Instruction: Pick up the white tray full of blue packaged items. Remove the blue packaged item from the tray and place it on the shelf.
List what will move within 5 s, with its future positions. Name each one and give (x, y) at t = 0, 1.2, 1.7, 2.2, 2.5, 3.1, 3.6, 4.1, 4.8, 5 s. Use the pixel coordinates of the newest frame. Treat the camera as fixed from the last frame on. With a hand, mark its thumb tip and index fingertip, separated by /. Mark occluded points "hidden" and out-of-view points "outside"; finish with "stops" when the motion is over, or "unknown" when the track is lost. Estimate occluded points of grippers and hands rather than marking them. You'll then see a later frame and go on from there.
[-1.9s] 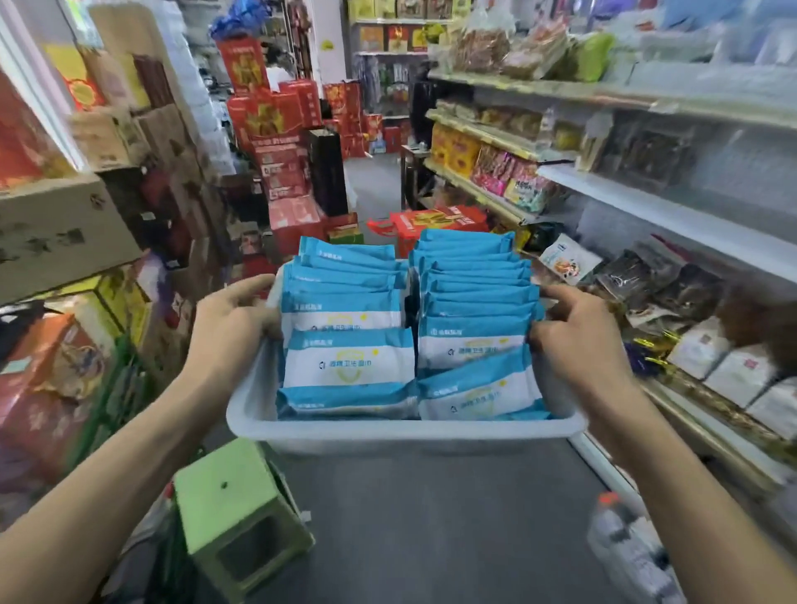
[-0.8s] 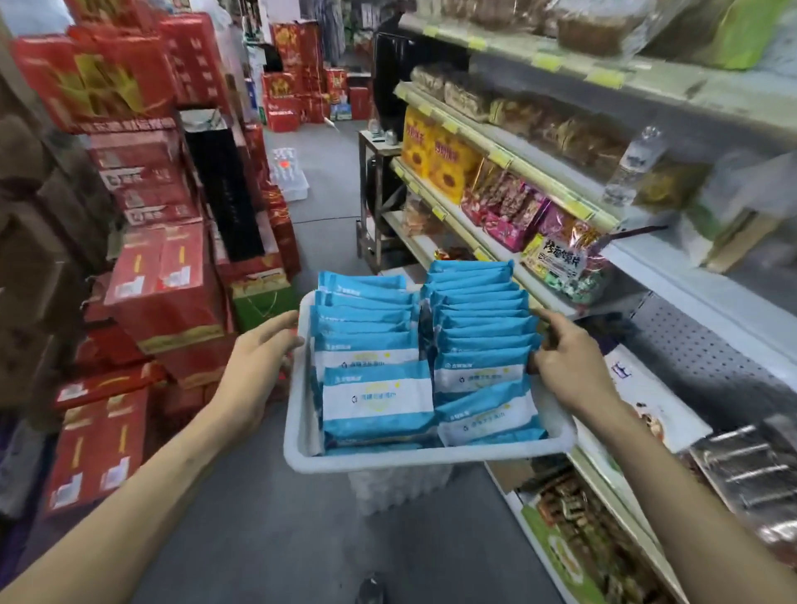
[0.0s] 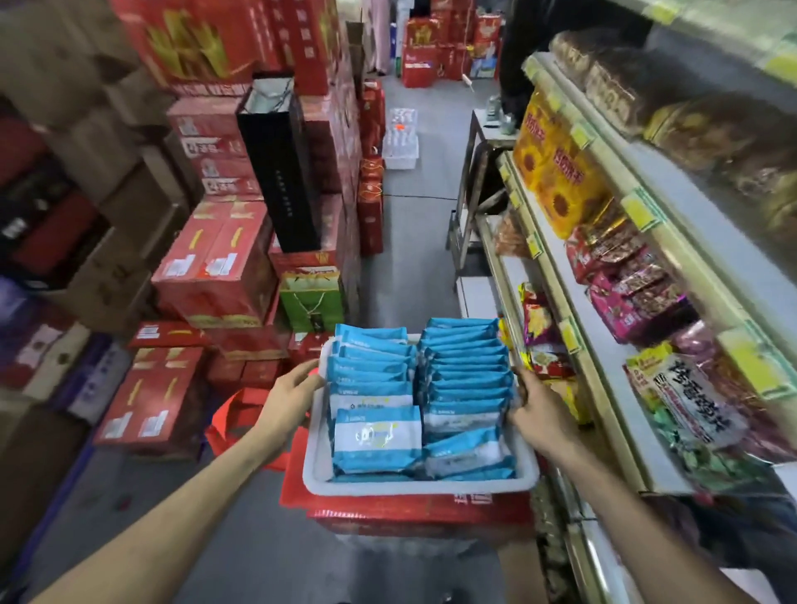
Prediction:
blue and white wipes packet: (377, 437) (382, 443) (378, 445) (435, 327) (573, 204) hidden hidden hidden hidden hidden
blue and white wipes packet: (463, 418) (457, 427) (458, 429) (565, 353) (787, 281) hidden hidden hidden hidden hidden
left hand: (318, 378)/(328, 359) (351, 449)/(381, 431) (360, 448)/(389, 446) (423, 307)/(466, 313) (531, 194)/(593, 201) unknown
right hand: (502, 404)/(503, 364) (474, 471)/(454, 468) (479, 458)/(453, 463) (587, 347)/(549, 341) outside/(746, 254) unknown

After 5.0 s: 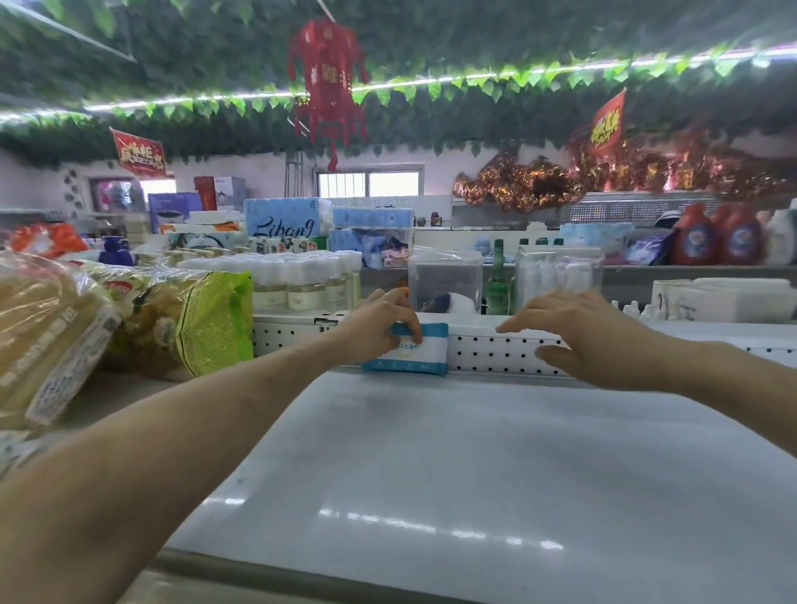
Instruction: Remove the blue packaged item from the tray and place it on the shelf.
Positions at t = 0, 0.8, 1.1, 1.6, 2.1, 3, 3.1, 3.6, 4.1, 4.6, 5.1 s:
blue and white wipes packet: (406, 349) (396, 359) (390, 364) (390, 364) (390, 364) (390, 364) (390, 364) (390, 364) hidden hidden hidden
blue and white wipes packet: hidden hidden hidden hidden hidden hidden outside (272, 373) (353, 345) (366, 331) (408, 353)
blue and white wipes packet: hidden hidden hidden hidden hidden outside outside (440, 345) (430, 350) (408, 353) hidden
left hand: (398, 345)/(418, 344) (151, 421)/(180, 408) outside unknown
right hand: (533, 351)/(498, 327) (299, 414)/(258, 401) outside unknown

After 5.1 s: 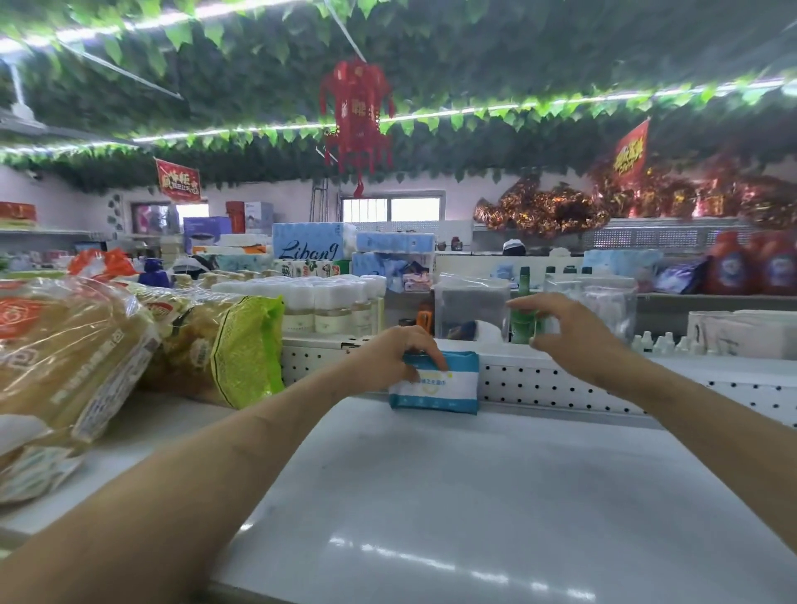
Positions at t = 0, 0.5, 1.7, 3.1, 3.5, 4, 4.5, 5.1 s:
blue and white wipes packet: hidden hidden hidden hidden (92, 473) (335, 390) (418, 395) (423, 399)
blue and white wipes packet: hidden hidden hidden outside (429, 386) (432, 389) (473, 388) hidden
left hand: (416, 379)/(441, 370) (372, 372)/(399, 366) unknown
right hand: (537, 342)/(510, 305) (478, 339)/(448, 315) unknown

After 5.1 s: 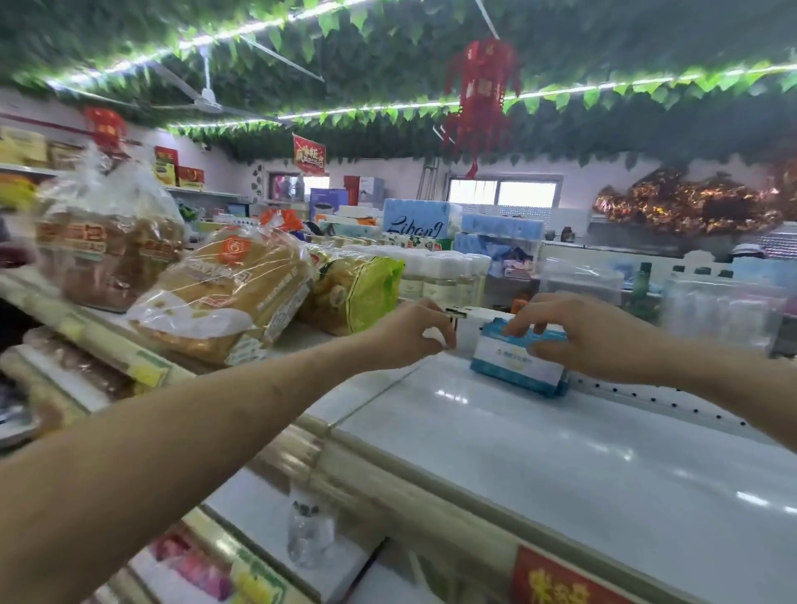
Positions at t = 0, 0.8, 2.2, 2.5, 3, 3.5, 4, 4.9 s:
blue and white wipes packet: hidden hidden outside (272, 317) (395, 329) (489, 361) (513, 367) hidden
blue and white wipes packet: hidden outside (98, 425) (437, 335) (514, 365) (546, 373) hidden hidden
left hand: (426, 349)/(438, 346) outside outside (256, 312)/(283, 309) (384, 321)/(409, 322) (473, 357)/(496, 357) (479, 357)/(497, 358) outside
right hand: (511, 347)/(488, 335) outside (166, 392)/(89, 401) (459, 333)/(411, 321) (526, 372)/(492, 347) (591, 351)/(567, 316) (596, 351)/(572, 322) outside

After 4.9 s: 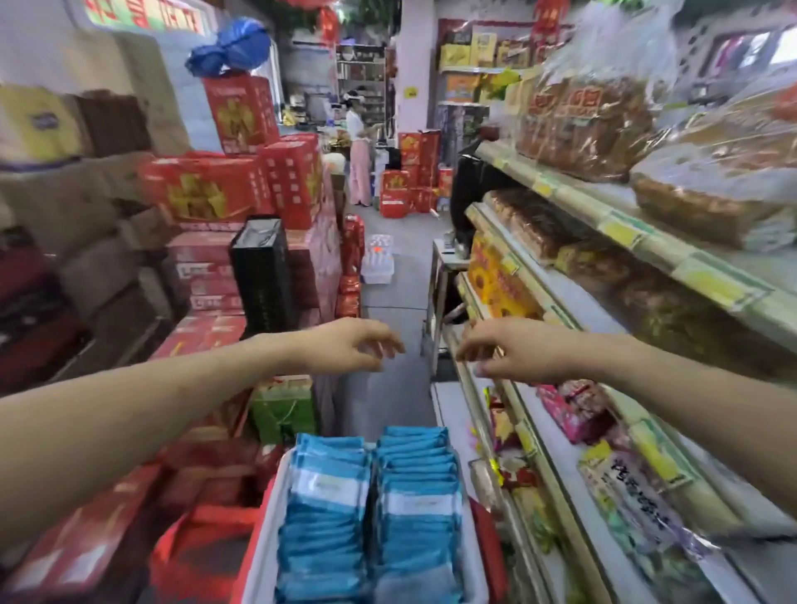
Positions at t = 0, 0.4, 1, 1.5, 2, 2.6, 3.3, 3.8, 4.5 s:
blue and white wipes packet: (329, 488) (329, 488) (326, 494) (324, 485) (317, 506) (466, 225) outside outside outside
blue and white wipes packet: (420, 502) (420, 502) (412, 504) (410, 502) (412, 507) (601, 228) outside outside hidden
left hand: (376, 368)/(399, 355) (306, 504)/(323, 498) (295, 506)/(312, 517) (305, 477)/(321, 485) (301, 495)/(327, 497) (448, 213)/(494, 217) outside outside outside
right hand: (475, 368)/(460, 359) (433, 514)/(416, 508) (429, 515)/(415, 515) (431, 504)/(409, 501) (438, 496)/(405, 506) (609, 223)/(562, 208) outside outside unknown

